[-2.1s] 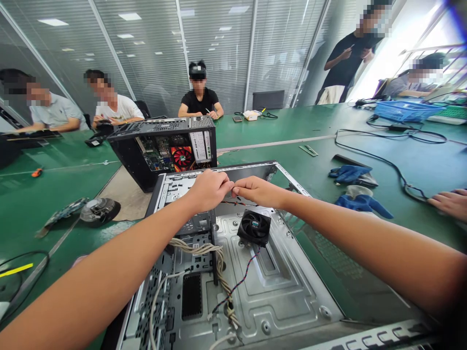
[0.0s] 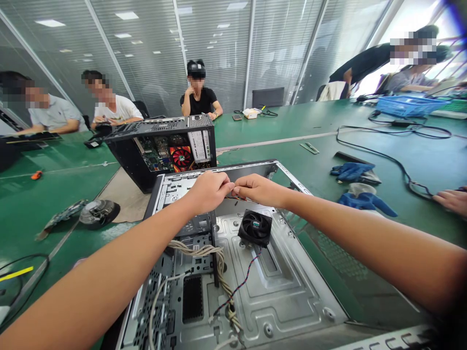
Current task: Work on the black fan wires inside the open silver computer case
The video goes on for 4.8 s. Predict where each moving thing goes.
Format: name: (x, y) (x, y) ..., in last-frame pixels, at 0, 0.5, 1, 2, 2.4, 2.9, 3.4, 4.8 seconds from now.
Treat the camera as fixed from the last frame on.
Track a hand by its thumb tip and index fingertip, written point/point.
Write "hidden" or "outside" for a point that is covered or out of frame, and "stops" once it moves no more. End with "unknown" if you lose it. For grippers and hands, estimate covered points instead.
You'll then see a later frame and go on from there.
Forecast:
thin red and black cable with connector: (238, 196) (238, 197) (248, 199) (239, 197) stops
left hand: (232, 184)/(229, 191) (231, 183)/(227, 194) (232, 190)/(234, 189) (234, 185)/(229, 191) (232, 182)/(228, 190) (231, 181)/(226, 191) (231, 183)/(224, 194) (233, 184)/(234, 183)
right hand: (233, 192)/(238, 199) (233, 191)/(239, 199) (234, 187)/(241, 197) (234, 189)/(236, 197) (235, 187)/(238, 196) (236, 188)/(239, 197) (235, 190)/(241, 198) (234, 185)/(241, 190)

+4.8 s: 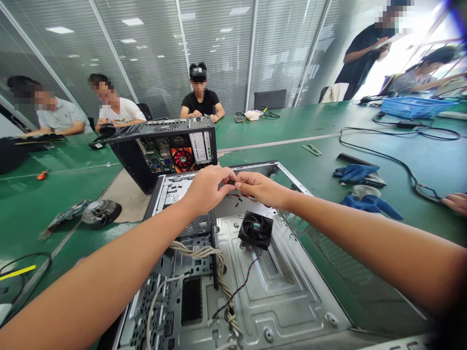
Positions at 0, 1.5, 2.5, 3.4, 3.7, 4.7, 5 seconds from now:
left hand: (233, 185)/(234, 183) (232, 183)/(228, 190) (232, 184)/(228, 189) (231, 184)/(225, 194) (231, 184)/(226, 193) (230, 186)/(231, 188) (230, 188)/(232, 186)

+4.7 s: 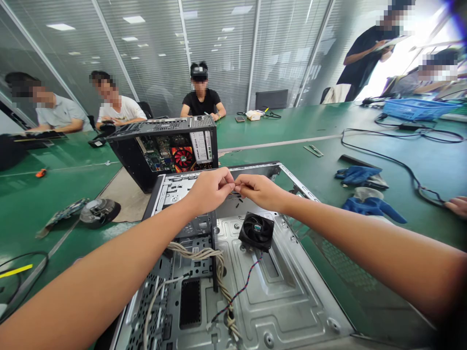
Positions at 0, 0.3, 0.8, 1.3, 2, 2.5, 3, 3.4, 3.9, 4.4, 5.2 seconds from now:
thin red and black cable with connector: (239, 194) (240, 195) (239, 192) (240, 194) (239, 194) (238, 191) (254, 195) (255, 201) (252, 200) (242, 196) (255, 198)
left hand: (232, 186)/(232, 188) (231, 188)/(233, 187) (234, 184)/(230, 185) (234, 185)/(229, 188) (233, 184)/(228, 191) (231, 184)/(231, 184) (229, 179)/(230, 179) (231, 178)/(232, 177) (230, 180)/(231, 180) (232, 182)/(229, 186) (232, 186)/(231, 174)
right hand: (237, 190)/(239, 194) (237, 188)/(241, 194) (237, 187)/(240, 193) (236, 189)/(239, 196) (235, 190)/(240, 198) (237, 189)/(238, 192) (245, 193)/(238, 189) (243, 202)/(237, 193) (240, 199)/(240, 190) (235, 189)/(238, 197) (237, 185)/(241, 190)

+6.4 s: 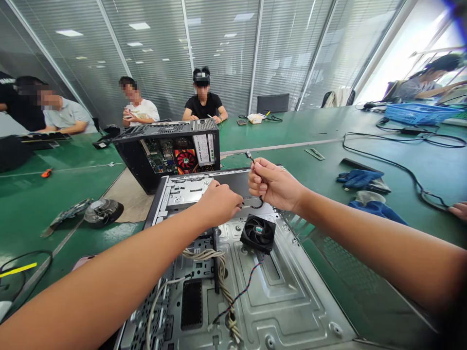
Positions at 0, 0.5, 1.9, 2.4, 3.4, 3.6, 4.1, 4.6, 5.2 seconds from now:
thin red and black cable with connector: (259, 201) (254, 214) (260, 210) (260, 210) (260, 207) (260, 206) (259, 203) (256, 202) (251, 201)
left hand: (239, 209)/(235, 211) (237, 200)/(234, 201) (235, 184)/(236, 184) (235, 187)/(236, 185) (238, 187)/(238, 184) (238, 184)/(235, 183) (236, 181)/(232, 182) (234, 181)/(231, 181) (234, 186)/(233, 188)
right hand: (251, 165)/(258, 171) (244, 202)/(245, 204) (238, 185)/(243, 193) (236, 187)/(240, 196) (241, 183)/(249, 191) (239, 183)/(246, 192) (240, 181)/(241, 193) (238, 184)/(242, 194) (235, 188)/(240, 197)

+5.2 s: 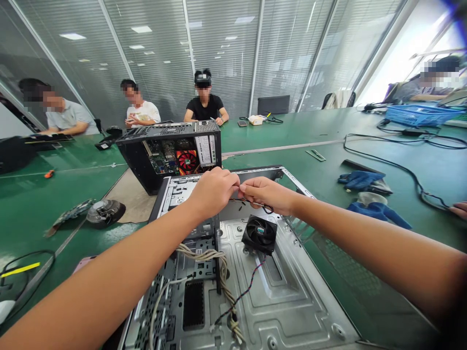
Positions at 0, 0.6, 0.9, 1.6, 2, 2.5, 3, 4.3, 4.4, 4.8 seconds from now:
thin red and black cable with connector: (253, 202) (243, 199) (243, 200) stops
right hand: (237, 189)/(242, 198) (240, 193)/(243, 200) (240, 192)/(242, 200) (240, 194)/(241, 201) (240, 192)/(241, 200) (240, 196)/(239, 203) (240, 196)/(240, 203) (239, 203)/(244, 205) (239, 204)/(244, 206) (242, 206)/(245, 202)

